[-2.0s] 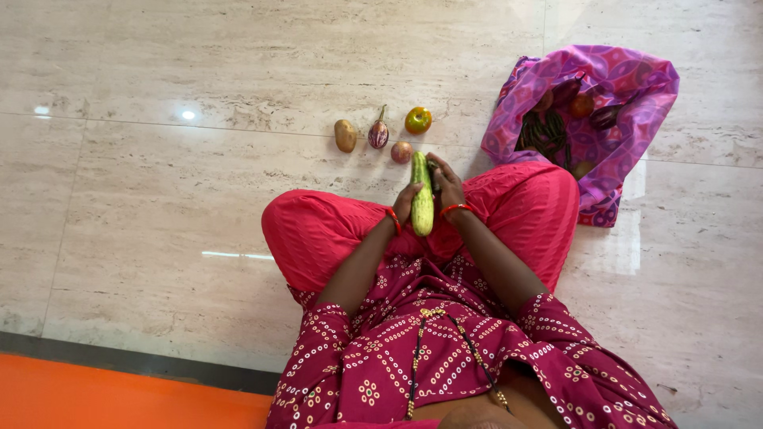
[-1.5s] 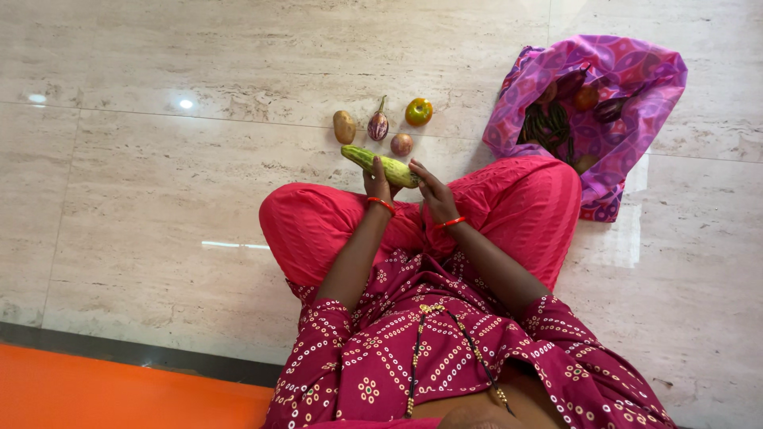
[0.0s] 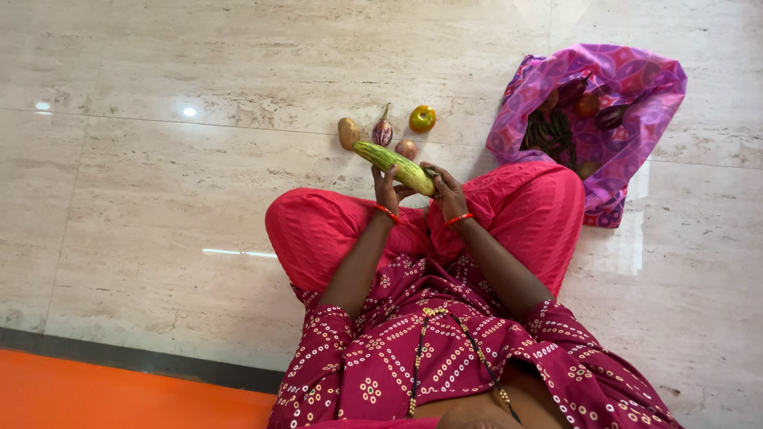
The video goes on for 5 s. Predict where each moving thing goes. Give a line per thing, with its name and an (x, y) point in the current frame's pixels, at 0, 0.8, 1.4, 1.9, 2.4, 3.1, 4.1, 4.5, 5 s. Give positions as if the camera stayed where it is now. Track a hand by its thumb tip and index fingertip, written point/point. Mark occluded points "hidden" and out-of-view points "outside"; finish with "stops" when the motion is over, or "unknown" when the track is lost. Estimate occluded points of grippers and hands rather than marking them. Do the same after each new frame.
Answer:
green striped cucumber: (396, 167) (414, 179) (424, 145) (476, 121) (463, 102) (449, 110) stops
small checked cloth: (430, 175) (425, 152) (453, 159) hidden hidden hidden hidden hidden hidden
left hand: (393, 167)/(384, 158) (424, 179)/(416, 164) (427, 173)/(412, 139) (429, 173)/(426, 163) (424, 175)/(422, 169) (425, 177)/(423, 172) (422, 173)/(422, 142) (437, 176)/(435, 145) (439, 178)/(439, 156)
right hand: (437, 176)/(426, 166) (437, 159)/(426, 143) (430, 169)/(442, 152) (475, 114)/(480, 116) (467, 120)/(482, 99) (447, 138)/(440, 109) (443, 141)/(441, 105) (554, 94)/(557, 109) (559, 123)/(573, 94)

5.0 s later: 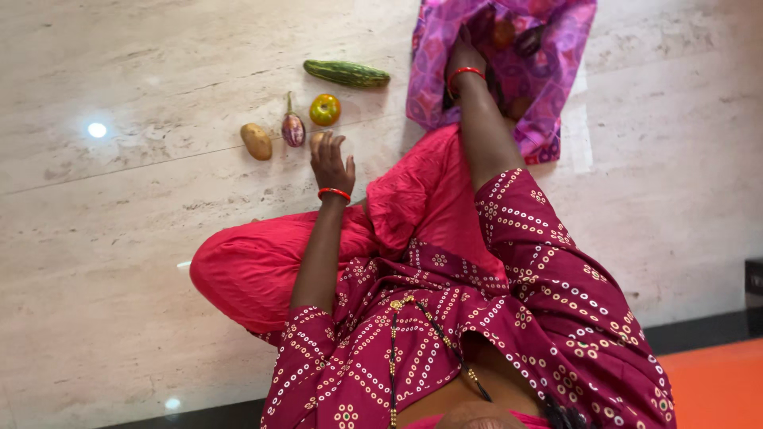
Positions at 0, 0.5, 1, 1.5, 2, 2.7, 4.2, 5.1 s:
round dusty brown potato: hidden hidden (378, 136) (331, 173) (338, 171) hidden (322, 169) (323, 156)
small checked cloth: hidden hidden (389, 131) (374, 151) (356, 145) (325, 188) (331, 158) (341, 154)
left hand: (351, 158)/(341, 137) (353, 163)/(347, 149) (335, 157)/(333, 148) (324, 162)/(318, 161) (326, 161)/(331, 162) (309, 159)/(319, 157) (321, 158)/(304, 159) (320, 158)/(306, 151)
right hand: (458, 59)/(464, 21) (446, 72)/(458, 26) (374, 146)/(380, 113) (367, 134)/(367, 136) (353, 146)/(349, 130) (336, 181)/(311, 167) (338, 161)/(325, 152) (341, 159)/(334, 148)

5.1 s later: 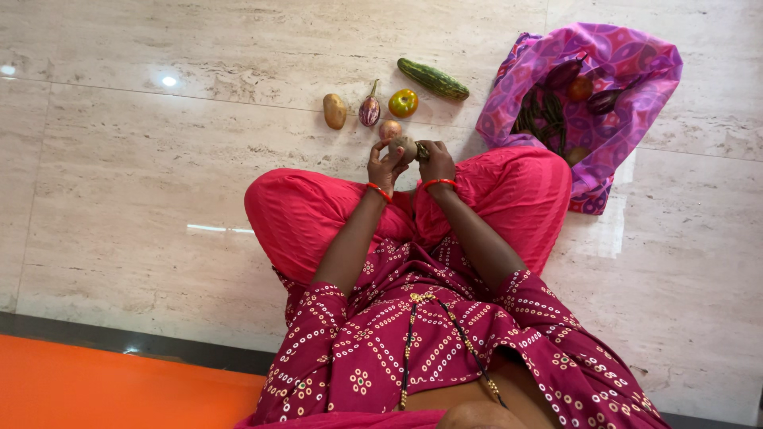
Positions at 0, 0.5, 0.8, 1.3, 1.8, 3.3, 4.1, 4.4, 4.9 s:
round dusty brown potato: (403, 149) (406, 157) (399, 159) (406, 162) (406, 166) (402, 153) (408, 158) stops
left hand: (401, 149)/(388, 140) (410, 153)/(391, 148) (407, 151)/(389, 148) (409, 149)/(392, 154) (408, 157)/(397, 155) (402, 145)/(392, 142) (403, 146)/(408, 143) (389, 140)/(410, 145) (396, 141)/(416, 150)
right hand: (420, 156)/(419, 143) (426, 150)/(424, 137) (419, 162)/(409, 145) (419, 162)/(411, 145) (421, 161)/(411, 147) (414, 151)/(413, 133) (421, 140)/(416, 135) (417, 140)/(411, 139) (405, 155)/(415, 149)

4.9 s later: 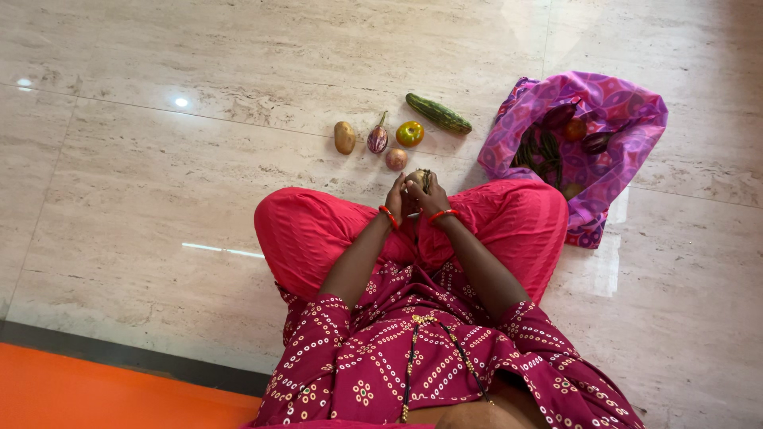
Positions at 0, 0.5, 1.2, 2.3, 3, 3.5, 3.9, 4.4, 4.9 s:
round dusty brown potato: (414, 182) (418, 190) hidden (415, 182) (403, 175) (394, 173) (409, 178) (421, 196) hidden
left hand: (403, 169)/(422, 179) (414, 175)/(421, 178) (411, 174)/(413, 184) (410, 175)/(405, 170) (418, 180)/(399, 158) (398, 166)/(390, 162) (414, 174)/(407, 169) (425, 186)/(425, 182) (398, 168)/(392, 174)
right hand: (411, 183)/(421, 178) (426, 171)/(425, 179) (418, 187)/(413, 171) (428, 166)/(420, 168) (416, 182)/(414, 173) (416, 197)/(402, 177) (426, 186)/(420, 171) (433, 183)/(428, 166) (416, 193)/(406, 172)

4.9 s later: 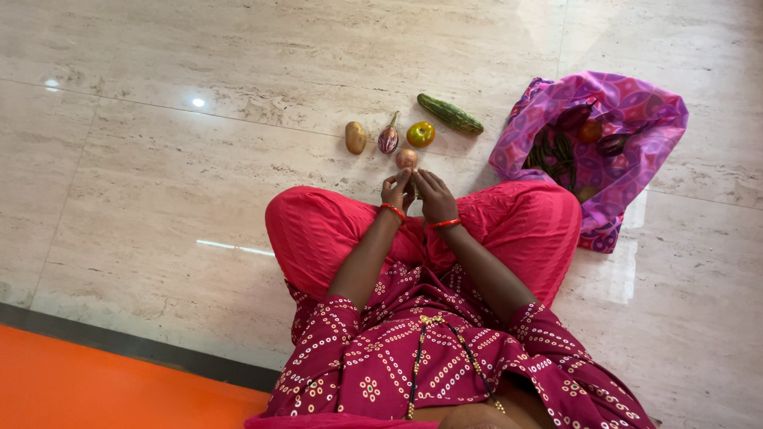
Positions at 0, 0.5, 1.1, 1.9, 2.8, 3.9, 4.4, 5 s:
round dusty brown potato: hidden hidden (416, 186) (423, 185) (427, 194) (421, 199) (426, 212) (421, 192)
small checked cloth: (429, 175) (416, 173) (425, 188) (439, 175) (444, 190) (416, 190) (440, 199) hidden
left hand: (407, 167)/(401, 173) (408, 167)/(403, 167) (416, 168)/(416, 170) (415, 169)/(421, 171) (432, 211)/(428, 185) (424, 294)/(458, 272) (419, 197)/(426, 198) (414, 175)/(422, 175)
right hand: (425, 192)/(415, 171) (422, 193)/(413, 174) (429, 190)/(422, 174) (435, 176)/(431, 163) (434, 195)/(431, 178) (425, 189)/(421, 187) (425, 194)/(422, 191) (433, 193)/(428, 174)

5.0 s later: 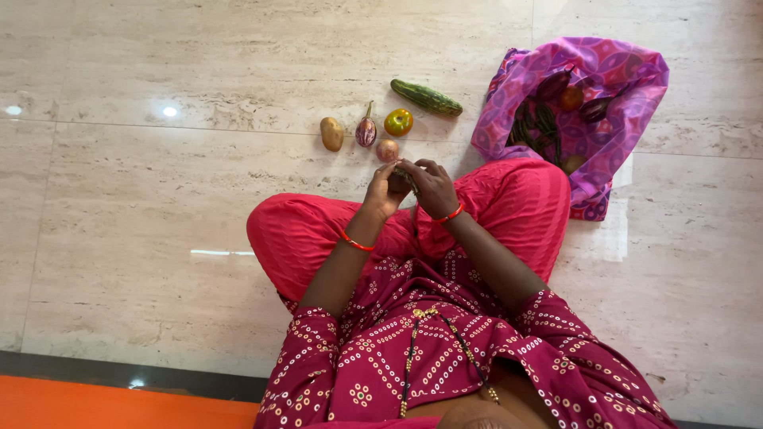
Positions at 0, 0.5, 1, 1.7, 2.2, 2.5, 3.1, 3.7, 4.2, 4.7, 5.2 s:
round dusty brown potato: (399, 180) (391, 182) (392, 188) (394, 179) (398, 182) (400, 183) (378, 180) (400, 179) (383, 185) (381, 177) (387, 174)
left hand: (392, 163)/(399, 162) (383, 174)/(382, 171) (376, 171)/(387, 172) (397, 174)/(390, 164) (391, 170)/(387, 167) (408, 178)/(397, 167) (371, 167)/(373, 168) (391, 171)/(397, 170) (374, 169)/(385, 174) (368, 167)/(383, 170) (391, 170)/(386, 168)
right hand: (409, 181)/(402, 162) (413, 185)/(402, 171) (403, 186)/(391, 170) (412, 181)/(403, 160) (405, 187)/(393, 170) (411, 183)/(399, 165) (400, 193)/(386, 172) (413, 178)/(406, 161) (400, 194)/(386, 173) (406, 187)/(399, 172) (410, 182)/(397, 165)

